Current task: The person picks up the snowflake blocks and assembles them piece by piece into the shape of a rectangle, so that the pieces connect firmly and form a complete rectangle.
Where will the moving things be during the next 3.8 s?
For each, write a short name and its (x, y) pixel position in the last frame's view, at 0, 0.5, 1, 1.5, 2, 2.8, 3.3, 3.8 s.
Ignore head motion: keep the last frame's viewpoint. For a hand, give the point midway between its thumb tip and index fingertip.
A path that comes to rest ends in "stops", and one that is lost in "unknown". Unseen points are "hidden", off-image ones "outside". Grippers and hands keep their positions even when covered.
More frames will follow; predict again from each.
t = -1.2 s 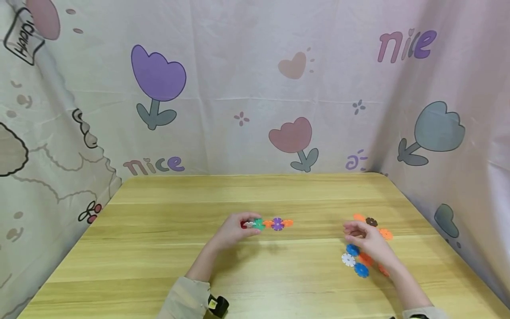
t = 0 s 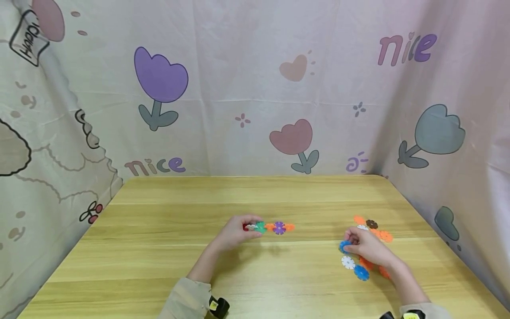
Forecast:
multicolored snowflake block chain: (267, 228) (267, 228) (268, 228) (268, 228) (268, 228) (271, 228) (274, 235) (267, 243)
blue snowflake block: (345, 246) (326, 239) (307, 228) (302, 227) (302, 227) (299, 226) (299, 224) (288, 224)
left hand: (257, 231) (257, 231) (258, 231) (258, 232) (258, 232) (260, 232) (263, 237) (267, 239)
right hand: (341, 248) (321, 241) (301, 229) (296, 228) (296, 228) (295, 226) (294, 224) (283, 223)

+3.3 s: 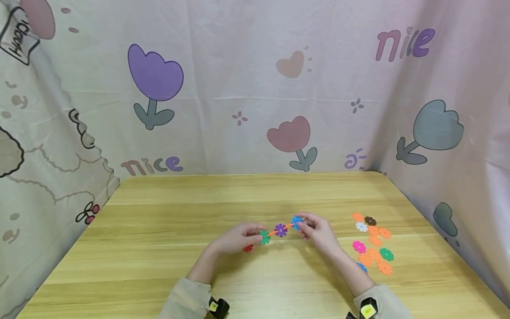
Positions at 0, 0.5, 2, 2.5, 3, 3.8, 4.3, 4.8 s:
multicolored snowflake block chain: (272, 234) (265, 242) (249, 247) stops
orange snowflake block: (289, 226) (279, 229) (258, 229) (254, 224) stops
blue snowflake block: (297, 222) (286, 223) (261, 220) (257, 215) (254, 215) stops
brown snowflake block: (370, 221) (370, 221) (370, 221) (370, 221) (370, 221) (369, 221) (370, 222) (355, 214)
left hand: (261, 236) (265, 238) (256, 223) (251, 219) (249, 219) stops
right hand: (293, 222) (281, 222) (280, 223) (322, 225) (366, 218) (370, 221) (372, 222) (352, 213)

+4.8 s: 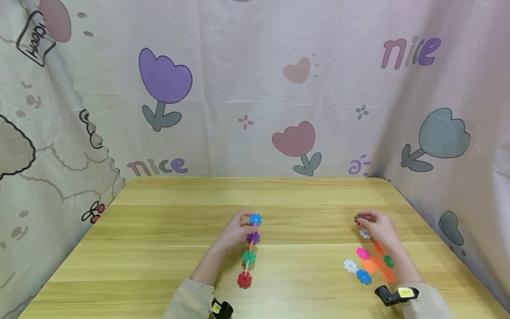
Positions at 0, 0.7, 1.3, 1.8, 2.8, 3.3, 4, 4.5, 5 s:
brown snowflake block: (359, 219) (317, 220) (295, 226) (288, 225) (268, 222) stops
right hand: (356, 218) (312, 219) (290, 226) (283, 226) (265, 224) (265, 226) stops

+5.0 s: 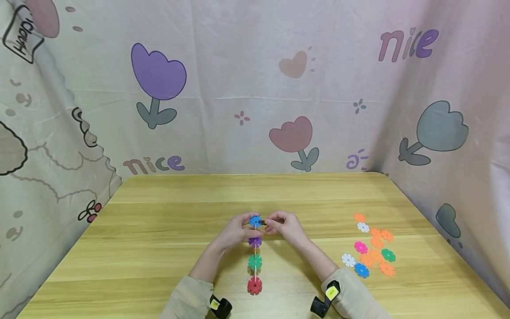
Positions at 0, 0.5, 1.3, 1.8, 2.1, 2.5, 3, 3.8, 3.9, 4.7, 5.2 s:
orange snowflake block: (359, 217) (359, 217) (359, 217) (359, 217) (359, 217) (359, 217) (358, 218) (312, 214) (306, 214) (274, 220) (272, 220)
right hand: (261, 225) (263, 224) (306, 225) (348, 216) (358, 215) (358, 218) (357, 220) (308, 212) (302, 213) (269, 222) (268, 223)

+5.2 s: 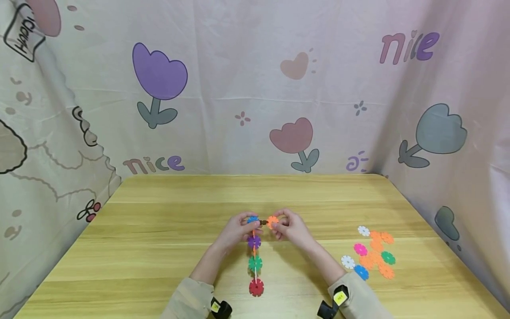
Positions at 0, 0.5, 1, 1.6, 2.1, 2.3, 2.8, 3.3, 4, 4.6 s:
white snowflake block: (363, 230) (363, 230) (363, 230) (363, 230) (363, 230) (363, 230) (363, 230) (363, 230) (364, 230) (344, 225)
right hand: (268, 224) (264, 225) (262, 227) (263, 227) (291, 226) (309, 226) (350, 224) (364, 227) (361, 233) (341, 225)

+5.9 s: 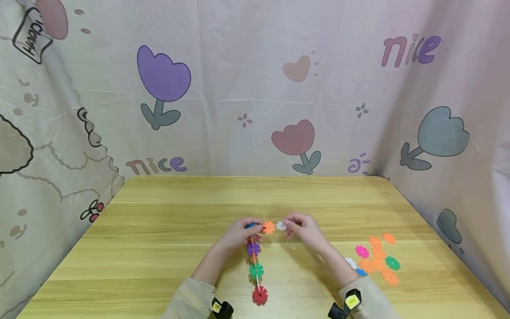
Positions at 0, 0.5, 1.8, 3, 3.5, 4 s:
right hand: (278, 226) (274, 230) (270, 232) (268, 230) (271, 231) (286, 230)

